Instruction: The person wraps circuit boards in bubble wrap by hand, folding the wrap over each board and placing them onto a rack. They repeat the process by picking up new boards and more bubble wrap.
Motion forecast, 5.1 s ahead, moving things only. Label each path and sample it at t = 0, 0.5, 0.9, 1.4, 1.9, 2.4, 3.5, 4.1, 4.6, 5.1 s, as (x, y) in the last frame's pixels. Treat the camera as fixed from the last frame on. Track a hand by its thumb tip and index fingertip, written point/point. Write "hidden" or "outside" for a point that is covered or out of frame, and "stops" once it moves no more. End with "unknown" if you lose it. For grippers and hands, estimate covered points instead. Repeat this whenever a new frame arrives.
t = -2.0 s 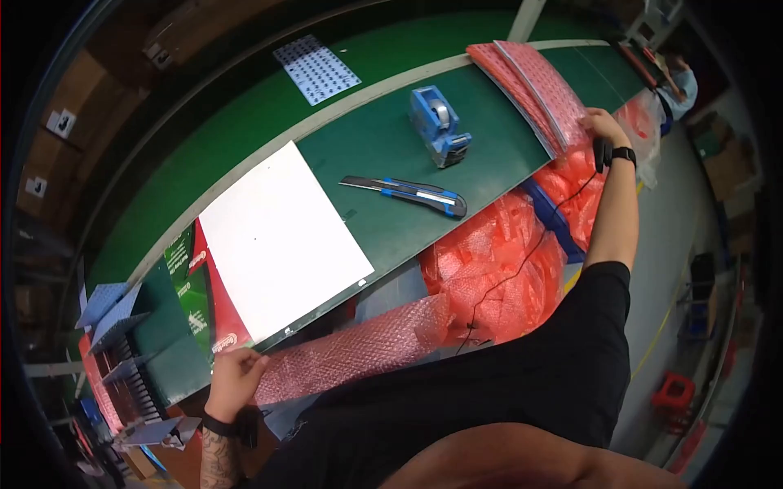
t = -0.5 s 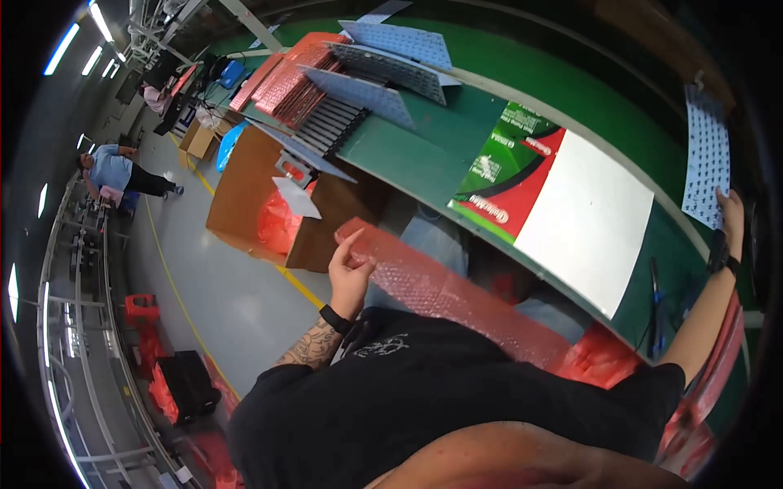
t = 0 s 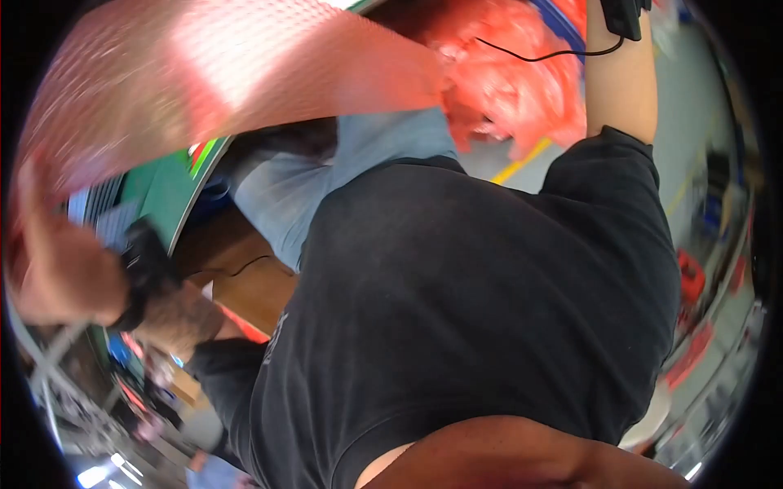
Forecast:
long pink bubble wrap strip: (261, 114) (216, 62) (199, 64) (274, 90) (415, 51) (391, 48) outside outside outside outside
light blue keyboard circuit board: outside (655, 113) (500, 5) (198, 54) (192, 86) (187, 82) hidden hidden hidden hidden

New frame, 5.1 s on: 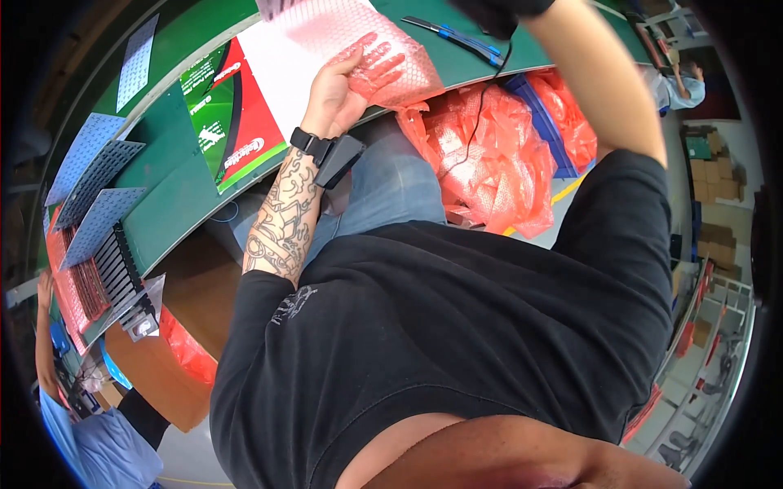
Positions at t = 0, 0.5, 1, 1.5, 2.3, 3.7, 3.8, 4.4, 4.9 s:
long pink bubble wrap strip: (361, 55) (344, 62) (321, 56) (361, 69) (369, 79) (377, 64) (370, 59) (366, 60) (343, 61)
light blue keyboard circuit board: (284, 6) (337, 63) (315, 57) (326, 52) (329, 54) (325, 35) (325, 35) (326, 41) (305, 46)
left hand: (361, 48)/(379, 38) (349, 65)/(376, 54) (329, 68)/(353, 58) (322, 62)/(337, 56) (327, 67)/(341, 63) (323, 40)/(336, 32) (324, 40)/(337, 33) (327, 47)/(340, 39) (313, 53)/(322, 45)
right hand: outside (402, 81)/(374, 71) (381, 91)/(350, 76) (413, 117)/(421, 98) (403, 164)/(406, 166) (485, 200)/(482, 182) (459, 210)/(455, 195) (409, 125)/(416, 100) (401, 92)/(400, 89)

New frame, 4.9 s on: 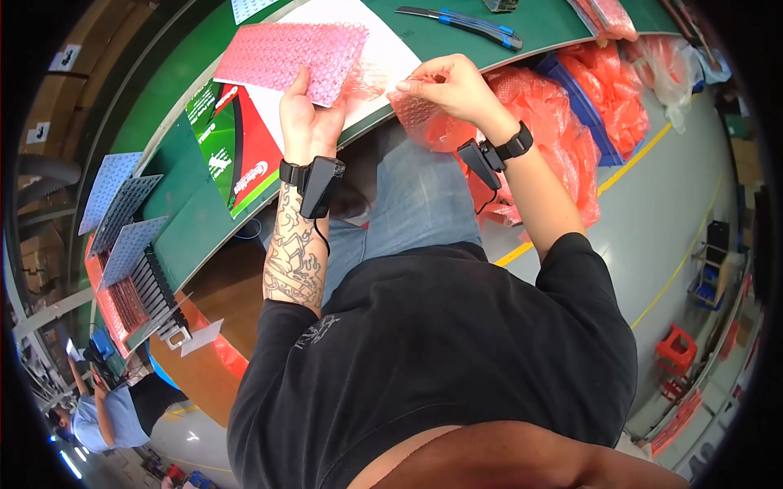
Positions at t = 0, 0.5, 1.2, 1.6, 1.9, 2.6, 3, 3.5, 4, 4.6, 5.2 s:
long pink bubble wrap strip: (336, 67) (337, 76) (329, 68) (321, 53) (320, 41) (312, 66) (341, 41) (305, 63) (312, 53) (258, 49) (275, 47)
light blue keyboard circuit board: (294, 59) (292, 66) (280, 64) (278, 53) (279, 38) (269, 59) (292, 30) (262, 60) (269, 52) (251, 50) (265, 48)
light blue keyboard circuit board: (251, 7) (251, 7) (251, 7) (251, 7) (251, 7) (251, 7) outside outside (111, 53) (123, 319) (122, 323)
left hand: (303, 65)/(313, 53) (299, 76)/(312, 62) (292, 68)/(305, 57) (289, 54)/(303, 39) (289, 43)/(304, 28) (287, 68)/(296, 58) (329, 44)/(334, 34) (299, 64)/(303, 54) (308, 55)/(313, 45) (326, 53)/(333, 46) (332, 62)/(337, 57)
right hand: (405, 91)/(405, 87) (387, 71)/(385, 71) (381, 68)/(375, 62) (390, 66)/(383, 59) (396, 74)/(391, 66) (358, 68)/(352, 42) outside outside outside (146, 257)/(130, 267) (148, 263)/(132, 273)

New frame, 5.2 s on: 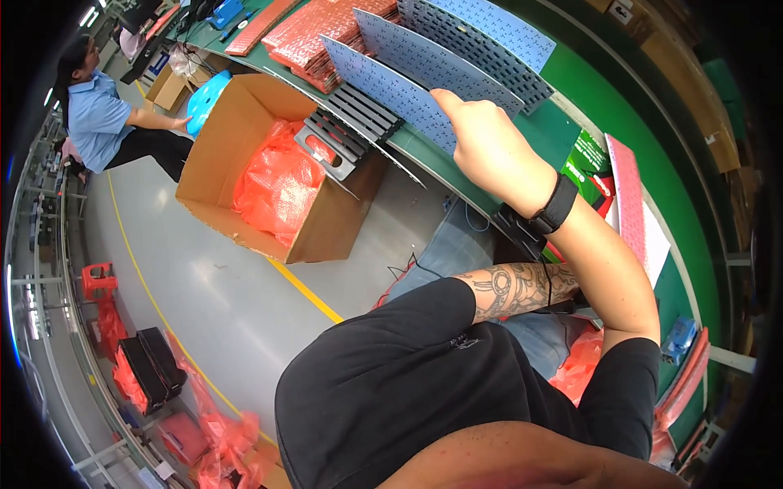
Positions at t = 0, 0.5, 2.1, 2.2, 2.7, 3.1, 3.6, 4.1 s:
long pink bubble wrap strip: (629, 208) (627, 210) (646, 299) (647, 305) (652, 331) (643, 310) (617, 293) (601, 292)
light blue keyboard circuit board: (628, 198) (625, 204) (664, 248) (667, 249) (686, 255) (684, 230) (621, 207) (613, 221)
light blue keyboard circuit board: (391, 94) (376, 97) (495, 194) stops
left hand: (625, 266)/(624, 261) (623, 259)/(620, 252) (660, 256)/(663, 254) (663, 257)/(666, 254) (685, 261)/(690, 265) (683, 241)/(683, 237) (621, 207)/(620, 201) (589, 225)/(575, 215)
right hand: (469, 131)/(441, 96) (465, 149)/(436, 106) (627, 348)/(627, 346) (631, 352)/(631, 352) (645, 373)/(647, 365) (616, 353)/(622, 351) (621, 347)/(618, 345) (609, 341)/(606, 337)

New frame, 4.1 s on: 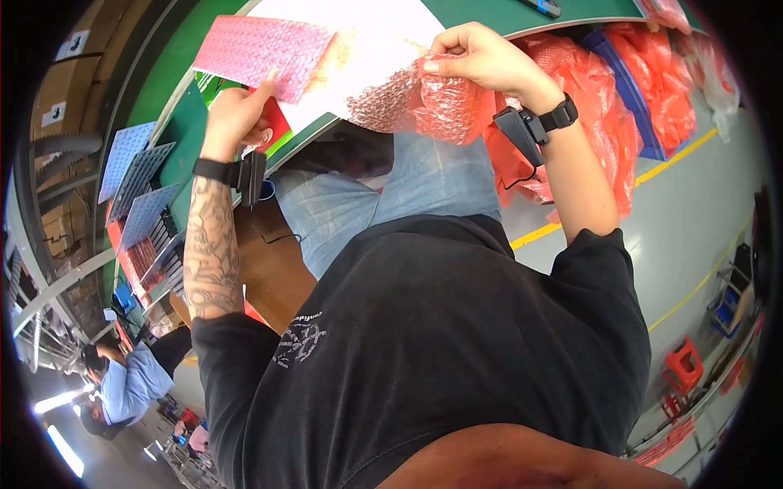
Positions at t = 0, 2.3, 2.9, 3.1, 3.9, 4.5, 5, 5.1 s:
long pink bubble wrap strip: (349, 73) (458, 100) (335, 100) (313, 121) outside (316, 2) outside outside
light blue keyboard circuit board: (263, 54) (239, 57) stops
tangled heap of red bubble wrap: (581, 122) (561, 157) (537, 149) (546, 159) (560, 136) (571, 135) stops
left hand: (263, 87)/(256, 100) (454, 114)/(487, 97) (463, 122)/(460, 121) (464, 143)/(467, 142) (155, 1)/outside unknown
right hand: (426, 72)/(428, 70) (685, 190)/(685, 189) (478, 147)/(478, 151) (479, 147)/(482, 148) (700, 112)/(708, 115) (542, 77)/(548, 49) (609, 92)/(604, 96) (629, 104)/(626, 109)

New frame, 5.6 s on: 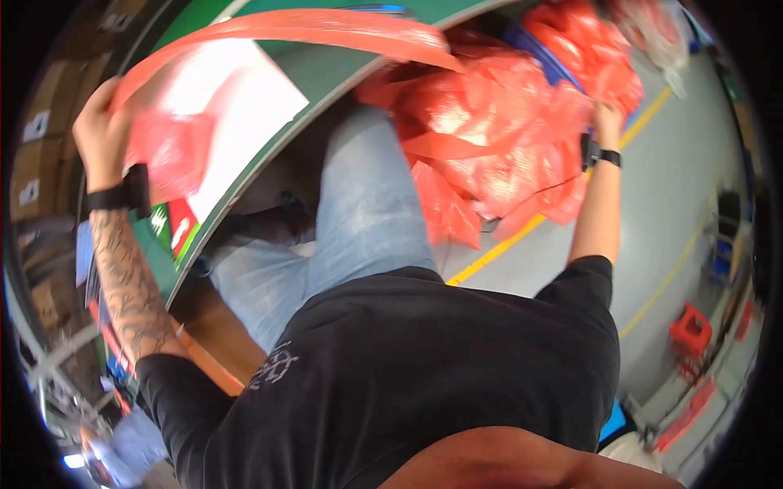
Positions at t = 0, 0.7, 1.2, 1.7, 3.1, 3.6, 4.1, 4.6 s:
long pink bubble wrap strip: (208, 37) (213, 145) (298, 153) (315, 146) (240, 160) (232, 150) (254, 147) (251, 145)
light blue keyboard circuit board: (169, 150) (169, 150) (190, 130) (197, 124) (196, 140) (209, 137) (197, 143) hidden
light blue keyboard circuit board: (104, 217) (104, 217) (104, 217) (104, 217) (106, 223) (105, 204) (203, 97) (211, 115)
left hand: (126, 95)/(129, 74) (301, 136)/(308, 127) (207, 172)/(203, 151) (220, 160)/(213, 145) (229, 168)/(226, 164) (245, 168)/(242, 159) (232, 174)/(233, 166) (234, 171)/(225, 165)
right hand: (603, 107)/(604, 110) (358, 182)/(344, 143) (534, 183)/(510, 167) (572, 201)/(560, 197) (90, 216)/(87, 208) (88, 195)/(88, 191) (205, 84)/(210, 85) (232, 100)/(236, 102)

